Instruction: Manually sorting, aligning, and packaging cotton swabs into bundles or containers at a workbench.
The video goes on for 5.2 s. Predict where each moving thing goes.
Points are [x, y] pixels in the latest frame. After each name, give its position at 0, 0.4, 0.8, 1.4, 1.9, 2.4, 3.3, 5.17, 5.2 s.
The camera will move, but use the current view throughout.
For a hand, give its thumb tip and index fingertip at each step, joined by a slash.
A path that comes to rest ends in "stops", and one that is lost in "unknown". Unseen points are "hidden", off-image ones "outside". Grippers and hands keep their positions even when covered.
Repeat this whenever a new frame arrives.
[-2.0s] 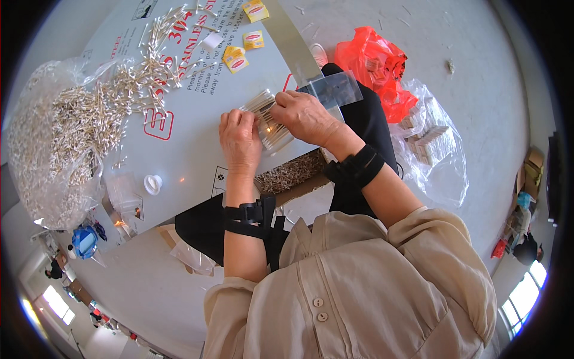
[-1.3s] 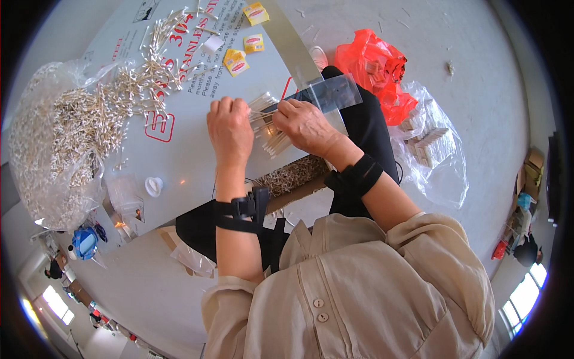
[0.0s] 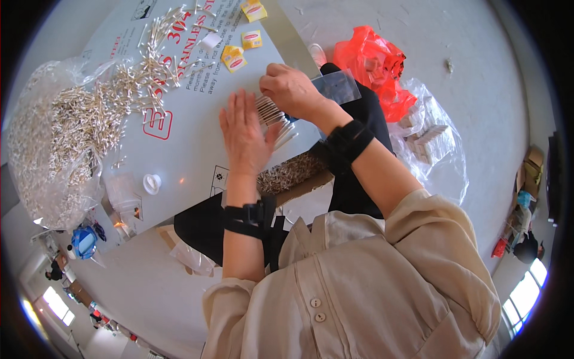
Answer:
row of cotton swabs: [273, 120] [270, 109] [267, 115] [268, 111] stops
left hand: [273, 120]/[249, 93] [282, 121]/[257, 90] [251, 130]/[224, 113] [294, 149]/[271, 117] [297, 151]/[274, 115] [299, 157]/[276, 122] [228, 120]/[215, 102] [270, 133]/[240, 114] [271, 133]/[241, 114]
right hand: [265, 92]/[267, 91] [296, 107]/[291, 97] [295, 92]/[286, 75] [311, 97]/[300, 85] [301, 110]/[295, 100] [298, 121]/[301, 120] [289, 92]/[283, 75] [286, 121]/[287, 101] [285, 122]/[287, 102]

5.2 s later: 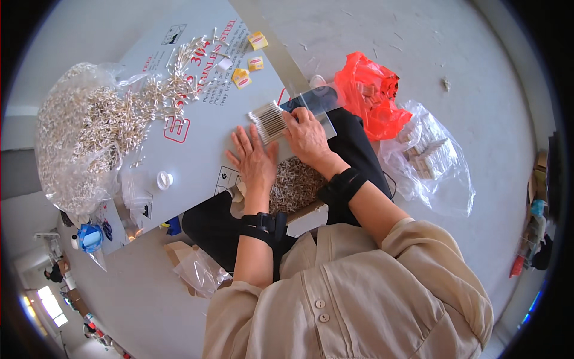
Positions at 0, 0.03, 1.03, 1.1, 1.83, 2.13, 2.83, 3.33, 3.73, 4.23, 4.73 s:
left hand: [273, 144]/[248, 126] [274, 144]/[249, 126] [234, 115]/[226, 105] [236, 113]/[228, 103] [221, 154]/[220, 146] [228, 150]/[226, 143] [244, 149]/[241, 143] [257, 136]/[238, 123] [245, 135]/[241, 124] stops
right hand: [286, 131]/[286, 114] [285, 132]/[286, 114] [281, 97]/[277, 88] [280, 98]/[276, 89] [311, 118]/[307, 118] [304, 126]/[303, 123] [311, 133]/[309, 126] [308, 129]/[308, 125] [278, 103]/[278, 102] stops

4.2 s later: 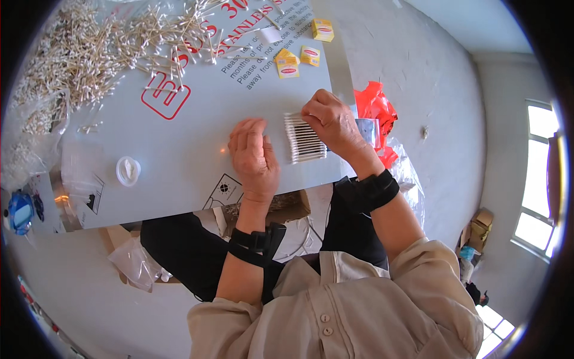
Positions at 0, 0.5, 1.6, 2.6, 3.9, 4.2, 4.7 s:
left hand: [265, 136]/[265, 120] [266, 137]/[269, 121] [308, 174]/[295, 132] unknown
right hand: [307, 115]/[308, 113] [313, 113]/[312, 110] [326, 155]/[326, 152] [322, 154]/[323, 148] [319, 144]/[317, 138] [320, 131]/[318, 127] [312, 122]/[314, 119]

